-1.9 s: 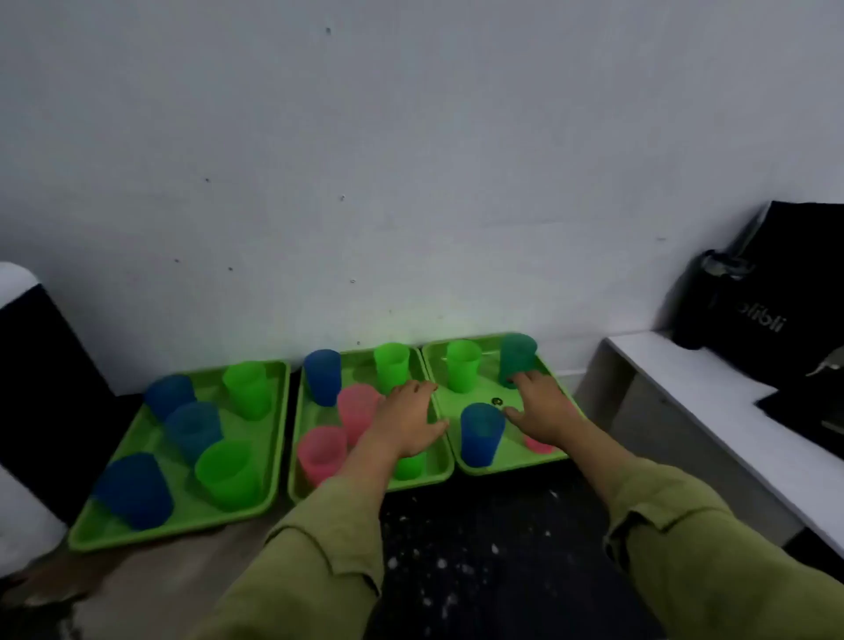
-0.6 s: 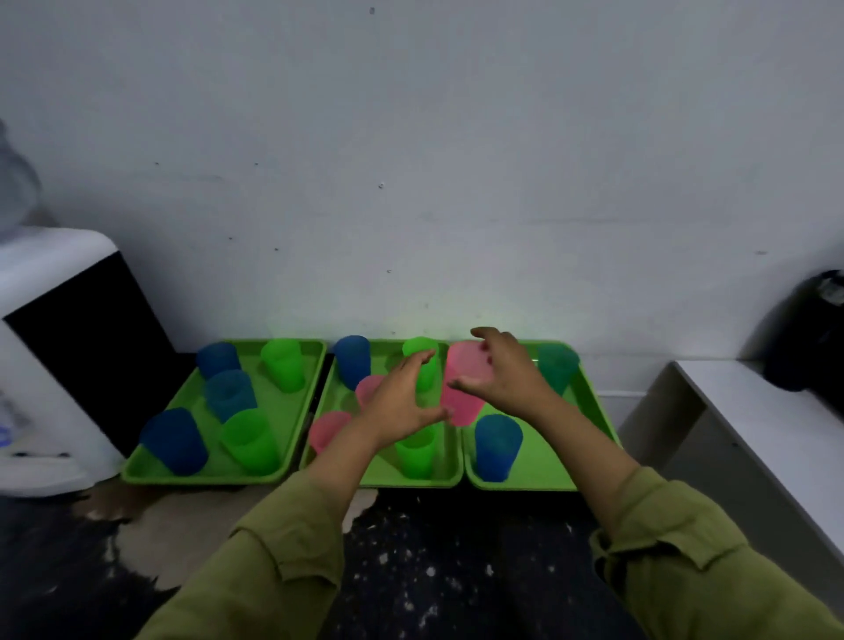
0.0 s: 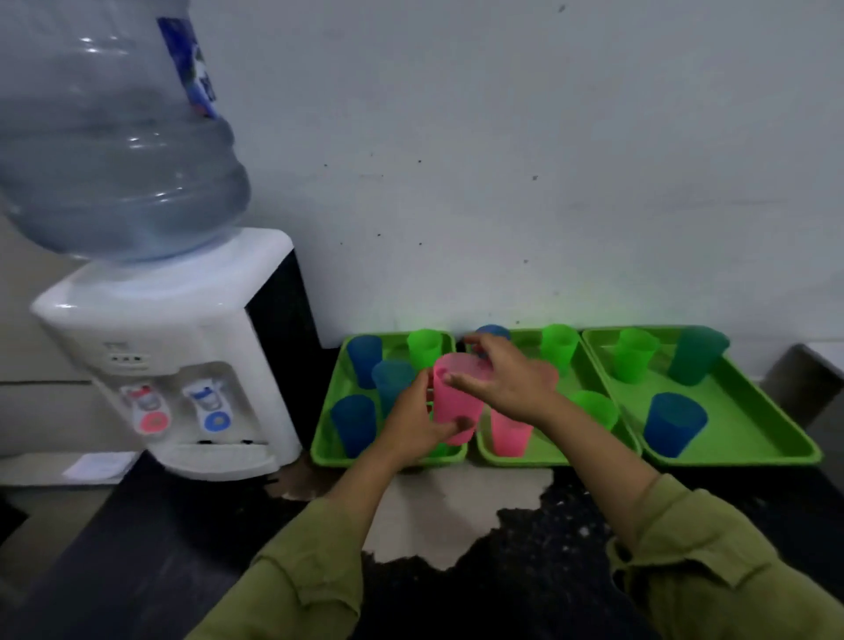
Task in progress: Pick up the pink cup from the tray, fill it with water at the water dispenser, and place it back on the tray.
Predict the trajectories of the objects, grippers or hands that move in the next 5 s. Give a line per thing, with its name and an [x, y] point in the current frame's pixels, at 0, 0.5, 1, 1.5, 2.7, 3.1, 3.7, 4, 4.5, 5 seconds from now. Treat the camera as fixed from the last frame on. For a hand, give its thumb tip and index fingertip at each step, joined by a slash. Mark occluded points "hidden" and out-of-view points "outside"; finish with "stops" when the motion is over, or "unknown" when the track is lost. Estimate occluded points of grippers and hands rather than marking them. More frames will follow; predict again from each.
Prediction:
pink plastic cup: [458, 397] [296, 481] [229, 475] [218, 457] [221, 442] stops
blue dispenser tap lever: [212, 413] [212, 413] [212, 413] [212, 413] [204, 422] [222, 398] [220, 406] stops
left hand: [474, 422]/[451, 375] [307, 509]/[289, 459] [235, 487]/[220, 456] [220, 476]/[220, 438] [224, 465]/[218, 425] [223, 473]/[222, 423] [221, 468]/[216, 422] stops
right hand: [443, 380]/[461, 338] [347, 413]/[369, 387] [222, 352]/[269, 300] [199, 332]/[213, 308] [211, 417]/[198, 433] [223, 380]/[215, 399] [204, 346]/[220, 286] [197, 325]/[220, 284] [205, 325]/[232, 286] [201, 326]/[228, 288]

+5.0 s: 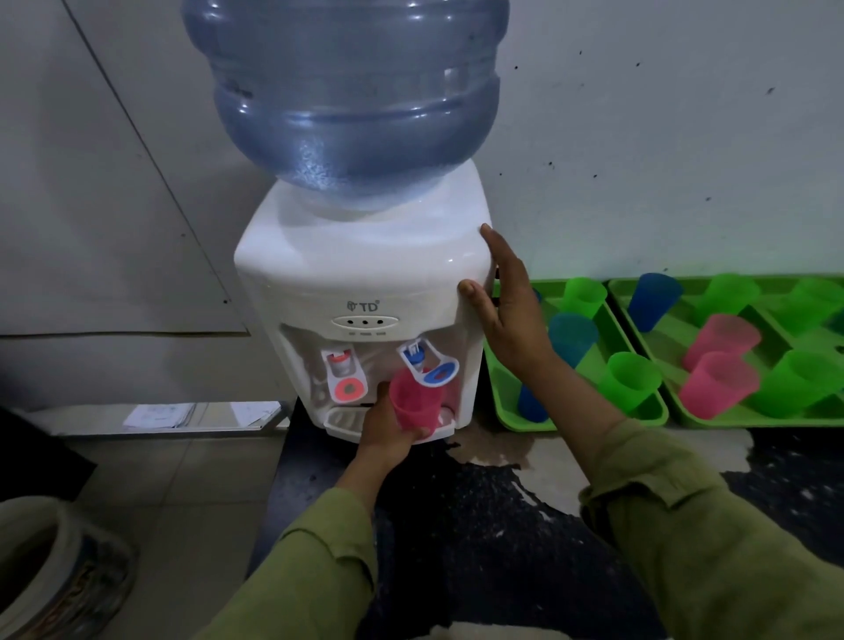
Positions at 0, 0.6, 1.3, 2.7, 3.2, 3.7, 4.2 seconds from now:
pink plastic cup: [417, 401] [415, 403] [414, 411] [629, 539] outside outside outside
blue dispenser tap lever: [437, 369] [437, 369] [419, 384] stops
left hand: [432, 432]/[403, 387] [431, 426]/[404, 389] [429, 428]/[402, 390] [591, 531]/[547, 459] outside/[789, 438] outside outside
right hand: [466, 278]/[487, 229] [458, 326]/[475, 340] [429, 380]/[438, 391] [574, 517]/[578, 444] outside outside outside

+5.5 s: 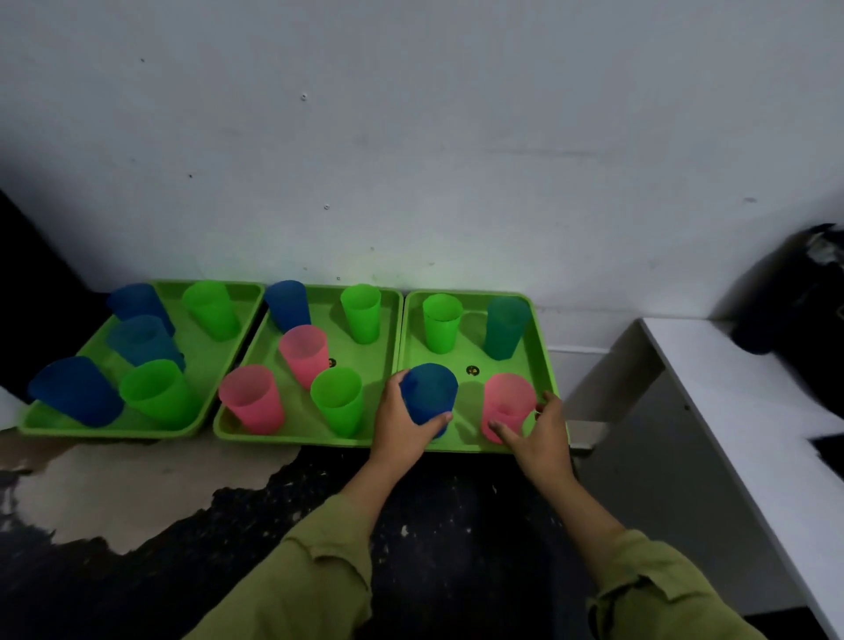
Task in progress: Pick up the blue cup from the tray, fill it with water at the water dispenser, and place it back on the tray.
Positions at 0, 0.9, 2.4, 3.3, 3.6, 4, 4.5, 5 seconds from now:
pink plastic cup: [506, 406] [533, 404] stops
blue plastic cup: [429, 399] [40, 533] outside outside stops
left hand: [451, 417]/[412, 373] [49, 548]/[21, 490] outside outside outside outside outside outside
right hand: [491, 426]/[544, 393] [178, 518]/[214, 486] outside outside outside outside stops

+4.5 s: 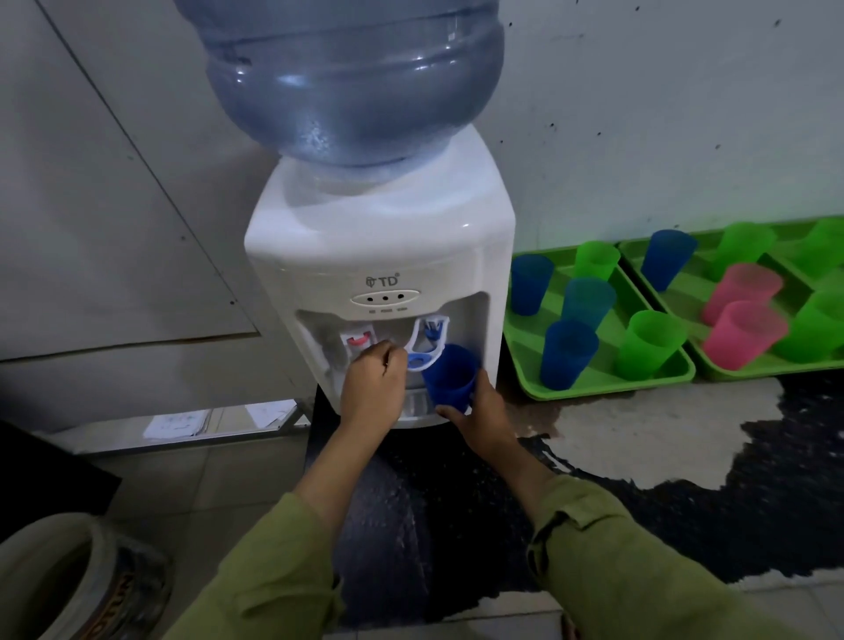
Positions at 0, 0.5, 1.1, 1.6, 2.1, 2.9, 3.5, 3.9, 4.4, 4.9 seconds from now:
blue plastic cup: [451, 377] [452, 378] [452, 378] [452, 377] [451, 379] [452, 387] [459, 396] [486, 414] [669, 431] outside
blue dispenser tap lever: [422, 355] [423, 354] [424, 355] [425, 355] [424, 357] [442, 364] [438, 357] stops
left hand: [393, 347]/[401, 370] [396, 350]/[405, 369] [397, 350]/[415, 368] [397, 352]/[414, 371] [398, 352]/[408, 371] [426, 357]/[417, 375] [418, 373]/[416, 372] [447, 416]/[444, 406] [602, 432]/[594, 417] outside/[824, 403]
right hand: [436, 409]/[461, 374] [436, 408]/[462, 374] [436, 409]/[461, 374] [436, 408]/[462, 373] [436, 408]/[463, 373] [436, 410]/[458, 376] [444, 424]/[468, 386] [471, 446]/[494, 406] [649, 466]/[665, 421] outside

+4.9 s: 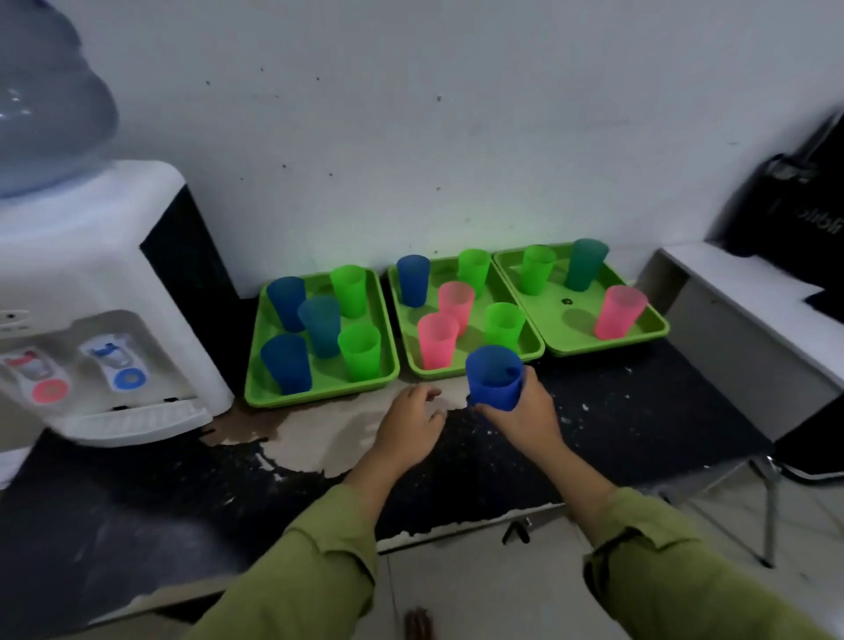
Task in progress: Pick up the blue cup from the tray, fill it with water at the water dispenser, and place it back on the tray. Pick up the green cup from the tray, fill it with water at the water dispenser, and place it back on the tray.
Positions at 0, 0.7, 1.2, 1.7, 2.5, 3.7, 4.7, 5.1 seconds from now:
blue plastic cup: [494, 380] [574, 308] [561, 316] stops
dark green plastic cup: [585, 264] [585, 264] [585, 264] [585, 264] [578, 267] [426, 256] [172, 428] [114, 433]
left hand: [441, 408]/[438, 390] [500, 377]/[490, 355] [499, 367]/[491, 358] [501, 353]/[489, 351] [541, 275]/[527, 263] [443, 268]/[416, 240] [172, 435]/[144, 421] [106, 439]/[84, 423]
right hand: [476, 406]/[504, 372] [555, 324]/[582, 303] [551, 331]/[568, 311] [560, 305]/[577, 286] [579, 261]/[590, 236] [414, 236]/[436, 203] [159, 297]/[197, 254] [69, 256]/[101, 214]

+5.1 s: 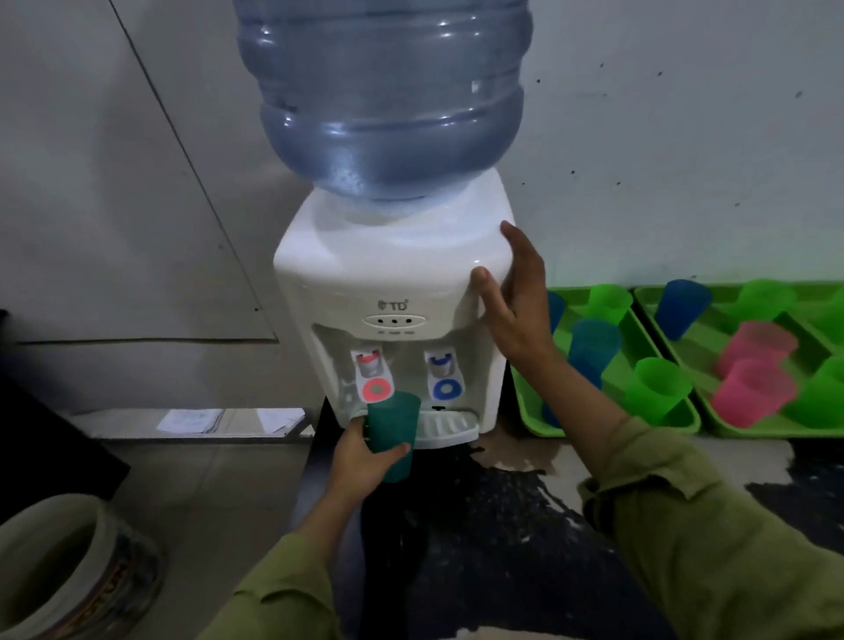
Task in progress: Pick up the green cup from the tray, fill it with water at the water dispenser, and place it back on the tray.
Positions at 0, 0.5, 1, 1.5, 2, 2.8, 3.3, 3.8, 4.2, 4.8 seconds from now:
dark green plastic cup: [392, 434] [378, 407] [376, 404] stops
red dispenser tap lever: [374, 383] [374, 383] [374, 383] [375, 384] [374, 372] [386, 366] stops
left hand: [406, 446]/[379, 423] [392, 431]/[364, 387] [388, 428]/[365, 383] [385, 431]/[363, 388] [384, 432]/[359, 384] [388, 434]/[361, 381] [386, 433]/[359, 379] [386, 434]/[359, 381] [385, 433]/[357, 381] [379, 435]/[359, 386]
right hand: [480, 267]/[506, 223] [480, 270]/[515, 237] [389, 399]/[399, 378] [385, 386]/[389, 393] [383, 370]/[383, 390] [430, 273]/[444, 244] [434, 278]/[445, 240] [435, 277]/[444, 237] [432, 281]/[442, 243] [371, 348]/[392, 361]

